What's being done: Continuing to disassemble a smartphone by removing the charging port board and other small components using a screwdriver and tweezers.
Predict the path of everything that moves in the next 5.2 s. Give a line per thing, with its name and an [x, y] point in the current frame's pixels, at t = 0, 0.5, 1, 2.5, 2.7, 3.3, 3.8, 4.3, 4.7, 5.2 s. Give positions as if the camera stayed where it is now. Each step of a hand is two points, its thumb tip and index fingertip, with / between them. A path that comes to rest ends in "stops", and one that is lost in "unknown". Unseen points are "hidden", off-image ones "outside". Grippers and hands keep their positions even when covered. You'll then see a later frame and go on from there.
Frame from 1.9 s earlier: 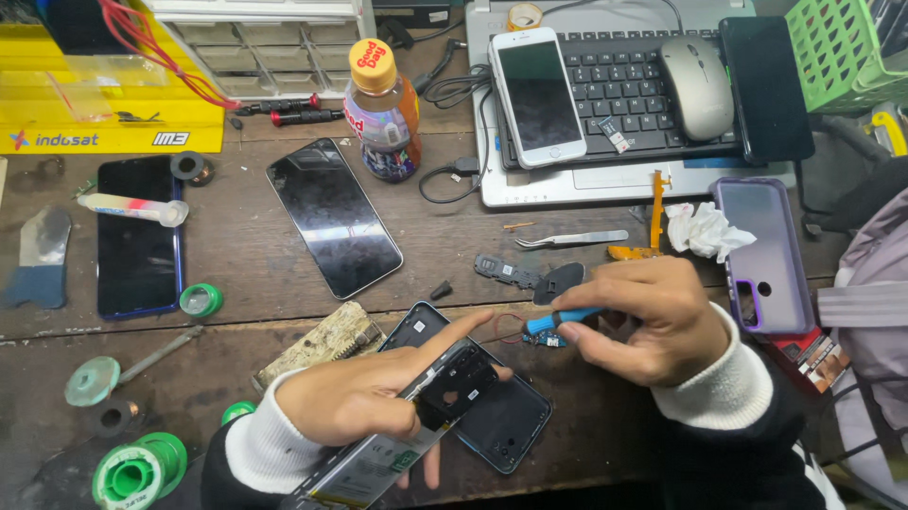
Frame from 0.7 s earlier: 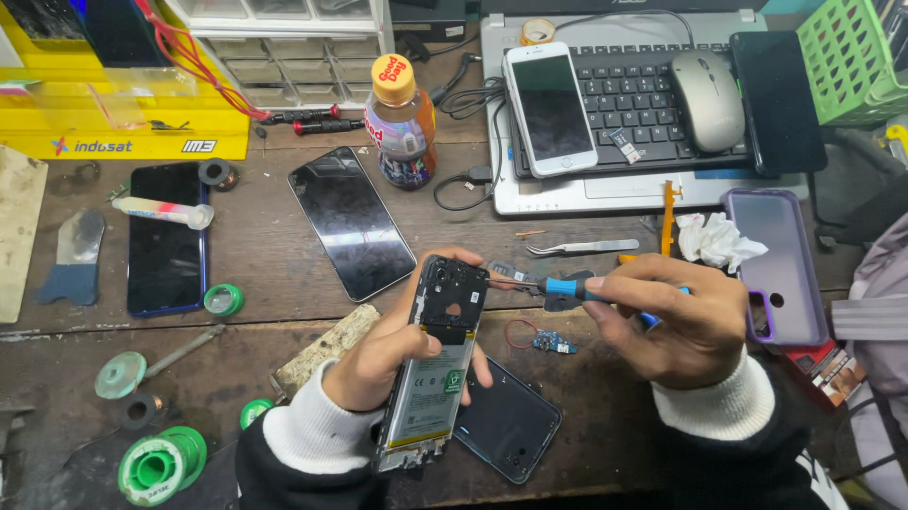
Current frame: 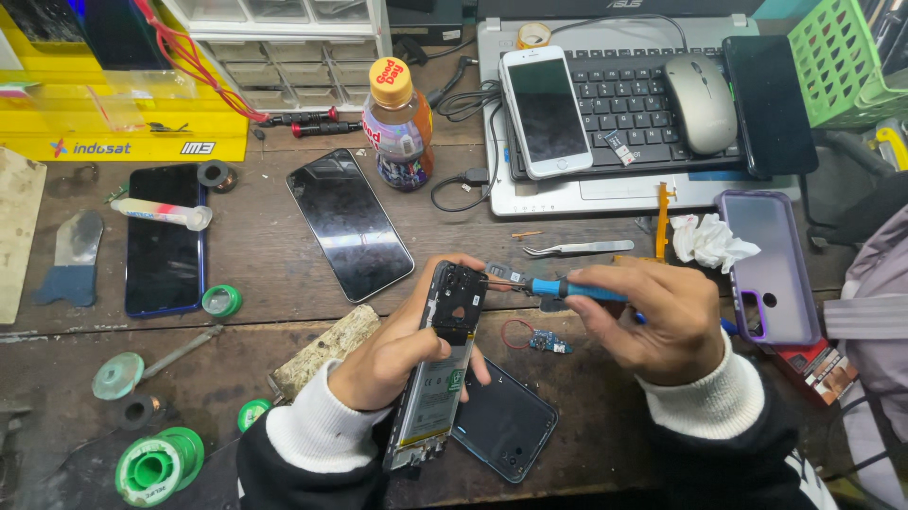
opened smartphone with exposed battery: [434, 367] [436, 368] [434, 367] [438, 366] [439, 366] [415, 408] [430, 469] [433, 383] [448, 386] [454, 385]
blue-handled screwdriver: [565, 288] [559, 286] [561, 284] [566, 283] [566, 283] [587, 292] [545, 348] [584, 282] [567, 301] [559, 305]
left hand: [444, 354]/[480, 273] [445, 355]/[482, 276] [444, 354]/[480, 273] [445, 352]/[480, 273] [446, 353]/[482, 271] [430, 398]/[497, 283] [428, 458]/[481, 361] [435, 364]/[454, 276] [451, 371]/[472, 284] [463, 367]/[482, 283]
right hand: [570, 299]/[578, 278] [572, 297]/[566, 280] [569, 297]/[571, 274] [572, 297]/[575, 269] [572, 295]/[575, 274] [596, 301]/[597, 279] [548, 358]/[541, 339] [606, 289]/[612, 271] [583, 312]/[592, 299] [575, 319]/[586, 302]

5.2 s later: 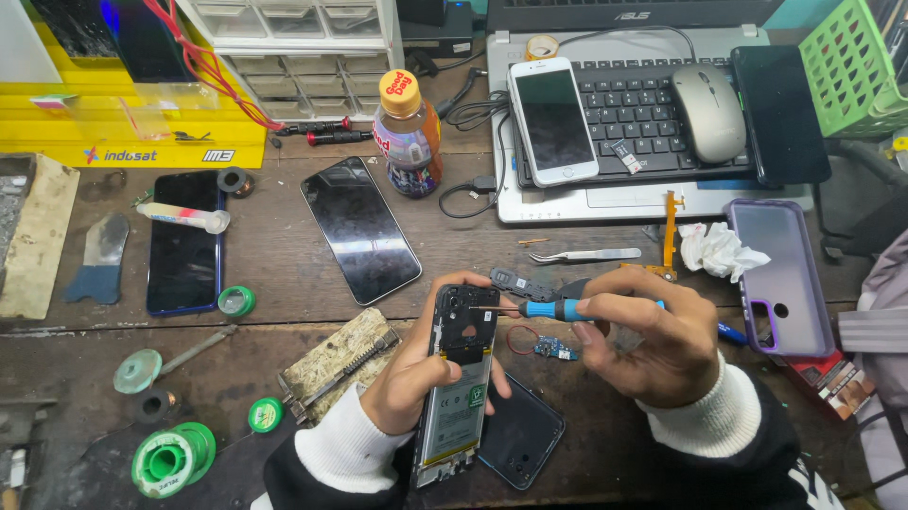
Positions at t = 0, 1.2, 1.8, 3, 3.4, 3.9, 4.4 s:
right hand: [576, 323]/[587, 306] [571, 337]/[570, 304] [569, 335]/[569, 290] [571, 321]/[569, 297] [575, 316]/[560, 309] [569, 320]/[564, 299] [570, 323]/[572, 300]

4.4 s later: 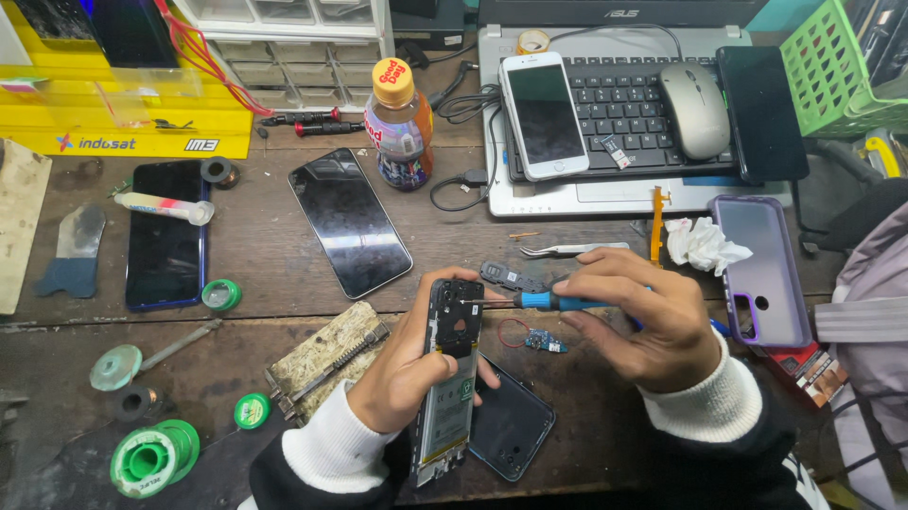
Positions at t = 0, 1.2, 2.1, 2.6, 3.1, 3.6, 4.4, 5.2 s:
opened smartphone with exposed battery: [448, 382] [433, 413] [447, 417] [448, 417] [448, 418] [447, 418] [443, 421] [439, 423]
blue-handled screwdriver: [555, 300] [561, 304] [545, 317] [542, 315] [541, 319] [540, 316] [545, 307] [546, 311]
left hand: [453, 367]/[478, 281] [441, 391]/[453, 308] [460, 388]/[475, 311] [459, 394]/[477, 315] [438, 351]/[480, 308] [437, 349]/[473, 289] [431, 361]/[467, 284] [436, 359]/[467, 285]
right hand: [563, 315]/[565, 292] [574, 319]/[584, 299] [556, 331]/[566, 308] [552, 328]/[561, 311] [557, 331]/[557, 311] [569, 354]/[563, 293] [561, 324]/[559, 293] [559, 326]/[559, 295]

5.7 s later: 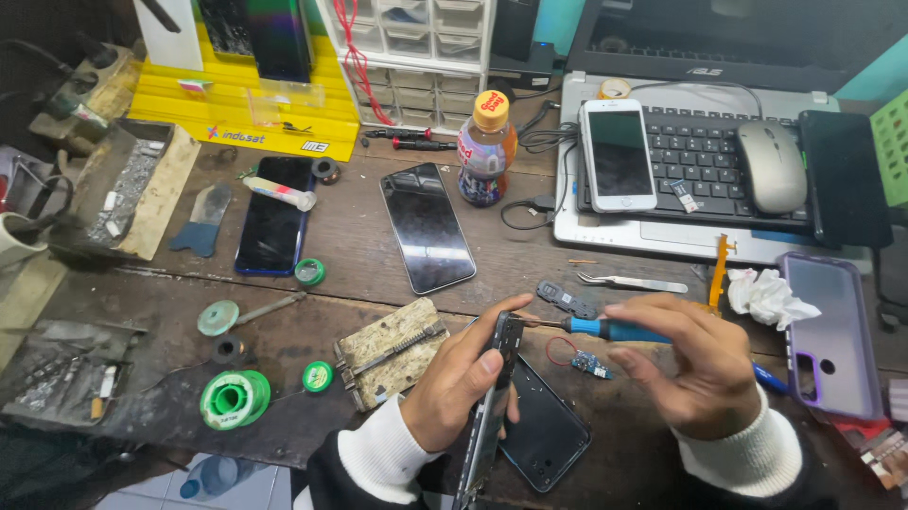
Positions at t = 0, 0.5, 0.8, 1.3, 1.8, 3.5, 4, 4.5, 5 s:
opened smartphone with exposed battery: [490, 411] [493, 409] [491, 409] [474, 416] [483, 415] [525, 496] [534, 505] [483, 473] [472, 482]
blue-handled screwdriver: [603, 329] [605, 329] [606, 327] [621, 330] [597, 335] hidden outside [671, 483] [583, 430]
left hand: [500, 350]/[531, 297] [506, 354]/[532, 298] [503, 350]/[530, 297] [490, 355]/[524, 309] [493, 355]/[519, 316] [530, 446]/[555, 432] [545, 451]/[568, 431] [494, 414]/[520, 373] [471, 429]/[507, 380]
right hand: [610, 350]/[617, 312] [613, 348]/[615, 315] [610, 342]/[618, 321] [627, 341]/[635, 317] [603, 347]/[607, 324] unknown

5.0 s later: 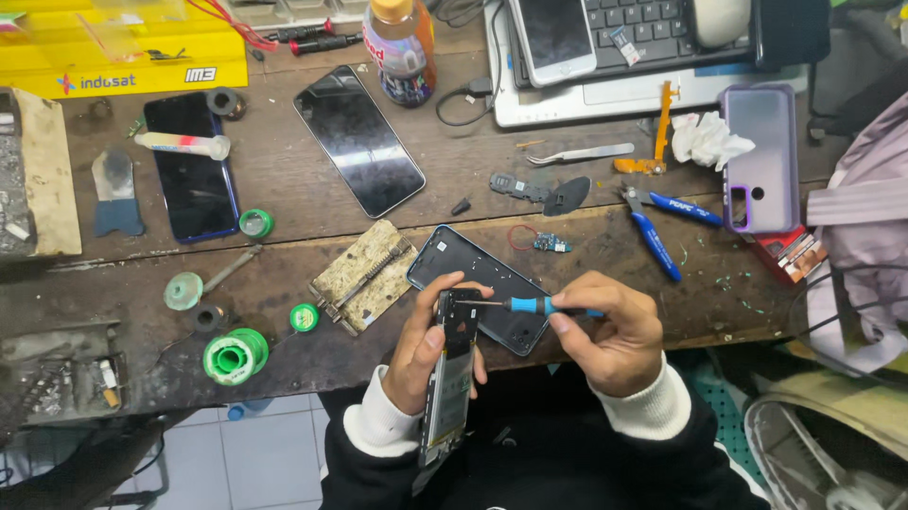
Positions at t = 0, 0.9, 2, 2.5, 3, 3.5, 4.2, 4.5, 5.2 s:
blue-handled screwdriver: [541, 305] [537, 297] [542, 296] [555, 294] [551, 297] [553, 313] [534, 327] [535, 332] [545, 328]
left hand: [436, 333]/[463, 274] [437, 332]/[461, 272] [444, 331]/[466, 274] [443, 330]/[465, 267] [464, 334]/[494, 277] [422, 333]/[466, 268] [437, 332]/[478, 274] [442, 329]/[466, 264] [452, 331]/[472, 270]
right hand: [548, 313]/[552, 304] [545, 303]/[547, 294] [556, 297]/[551, 280] [562, 303]/[560, 284] [558, 305]/[558, 289] [562, 319]/[562, 314] [543, 334]/[542, 329] [550, 338]/[544, 341] [559, 335]/[553, 319]

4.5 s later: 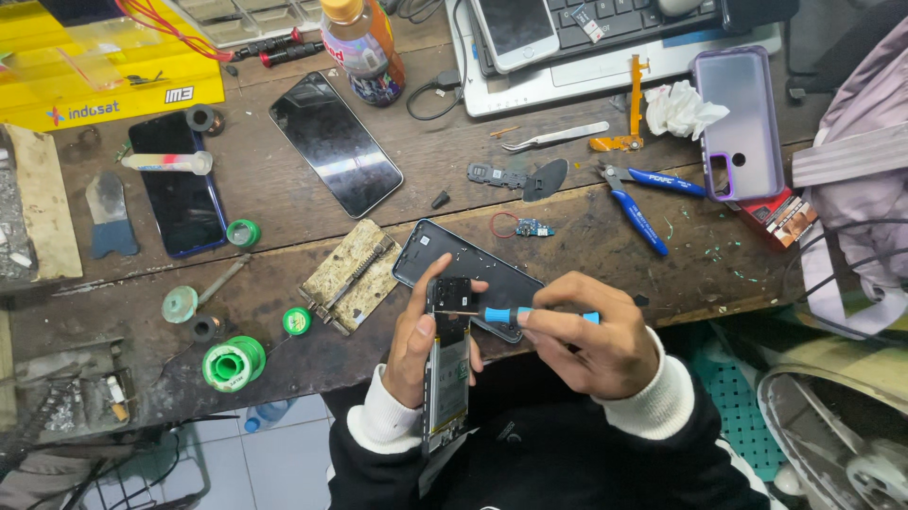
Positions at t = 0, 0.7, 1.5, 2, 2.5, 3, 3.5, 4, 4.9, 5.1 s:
blue-handled screwdriver: [514, 316] [524, 312] [524, 308] [523, 308] [521, 307] [544, 279] [546, 286] [536, 307] [531, 306] [529, 306]
left hand: [426, 319]/[450, 257] [436, 321]/[457, 263] [434, 321]/[453, 261] [436, 318]/[453, 259] [433, 319]/[449, 258] [423, 320]/[434, 251] [433, 317]/[476, 269] [418, 318]/[443, 258] stops
right hand: [528, 320]/[522, 323] [538, 318]/[531, 303] [529, 318]/[524, 294] [531, 320]/[527, 300] [534, 313]/[526, 303] [549, 290]/[552, 273] [551, 296]/[555, 278] [543, 316]/[541, 302] [538, 315]/[536, 302] [539, 316]/[536, 289]

